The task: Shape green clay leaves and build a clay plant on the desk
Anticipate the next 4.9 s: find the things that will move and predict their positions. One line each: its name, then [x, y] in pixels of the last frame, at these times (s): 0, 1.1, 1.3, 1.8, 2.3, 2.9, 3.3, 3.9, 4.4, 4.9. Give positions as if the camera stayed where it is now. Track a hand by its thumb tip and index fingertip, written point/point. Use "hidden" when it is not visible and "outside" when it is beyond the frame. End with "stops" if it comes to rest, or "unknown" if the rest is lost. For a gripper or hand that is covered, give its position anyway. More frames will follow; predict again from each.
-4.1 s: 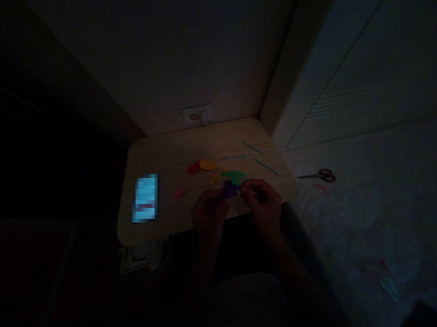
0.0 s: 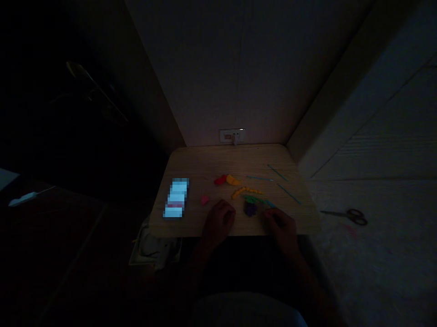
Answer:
light blue sculpting tool with pale tip: [260, 178] [260, 178] [260, 178] [260, 178] [260, 178] [260, 178] [265, 183] [274, 192] [283, 202] [268, 223]
thin teal sculpting stick: [290, 193] [290, 193] [290, 193] [290, 193] [286, 190] hidden hidden [277, 171] stops
left hand: [233, 211]/[235, 216] [234, 212]/[236, 216] [234, 212]/[236, 216] [233, 211]/[235, 216] [232, 211]/[234, 215] [233, 212]/[235, 216] [233, 212]/[235, 215] [233, 212]/[235, 215] [250, 212]/[247, 206] [249, 211]/[248, 207]
right hand: [264, 213]/[262, 216] [266, 213]/[265, 216] [266, 212]/[265, 216] [266, 212]/[264, 216] [284, 195]/[284, 195] [266, 176]/[263, 176] [275, 173]/[271, 172] [279, 180]/[274, 180] [282, 202]/[280, 202] [264, 216]/[262, 212]

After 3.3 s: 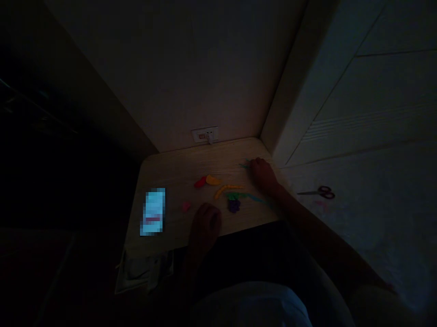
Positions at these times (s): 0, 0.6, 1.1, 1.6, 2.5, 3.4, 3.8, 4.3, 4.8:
light blue sculpting tool with pale tip: [244, 179] [254, 187] [263, 195] [253, 218] [249, 223] [258, 207] [256, 207] [267, 202] [268, 204]
left hand: [219, 214]/[221, 217] [218, 214]/[220, 217] [235, 210]/[232, 205] [234, 209]/[232, 206] [235, 209]/[233, 205] [235, 209]/[233, 205] [236, 209]/[233, 205] [235, 209]/[233, 206] [232, 207]/[229, 201]
right hand: [254, 167]/[251, 166] [258, 174]/[253, 175] [262, 195]/[261, 195] [248, 212]/[246, 208] [246, 215]/[244, 215] [251, 205]/[247, 207] [251, 204]/[247, 205] [262, 202]/[260, 204] [262, 202]/[260, 206]

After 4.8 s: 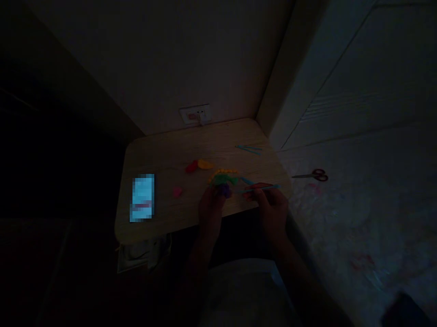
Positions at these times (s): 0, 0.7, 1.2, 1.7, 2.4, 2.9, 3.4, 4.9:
purple and green clay plant: [224, 185] [221, 185] [219, 184] [220, 185] [219, 185] [218, 185] [217, 186] [217, 191]
light blue sculpting tool with pale tip: [260, 188] [254, 190] [251, 194] [249, 196] [247, 194] [244, 192] [251, 194] [250, 196]
left hand: [224, 193]/[221, 186] [229, 195]/[218, 186] [228, 195]/[216, 186] [230, 198]/[215, 189] [218, 194]/[214, 186] [221, 193]/[217, 189] [220, 193]/[215, 190] [218, 196]/[211, 193]
right hand: [255, 187]/[252, 190] [246, 189]/[242, 192] [245, 193]/[240, 198] [242, 196]/[237, 199] [239, 194]/[232, 198] [240, 193]/[233, 198] [245, 194]/[239, 201] [243, 195]/[236, 202]

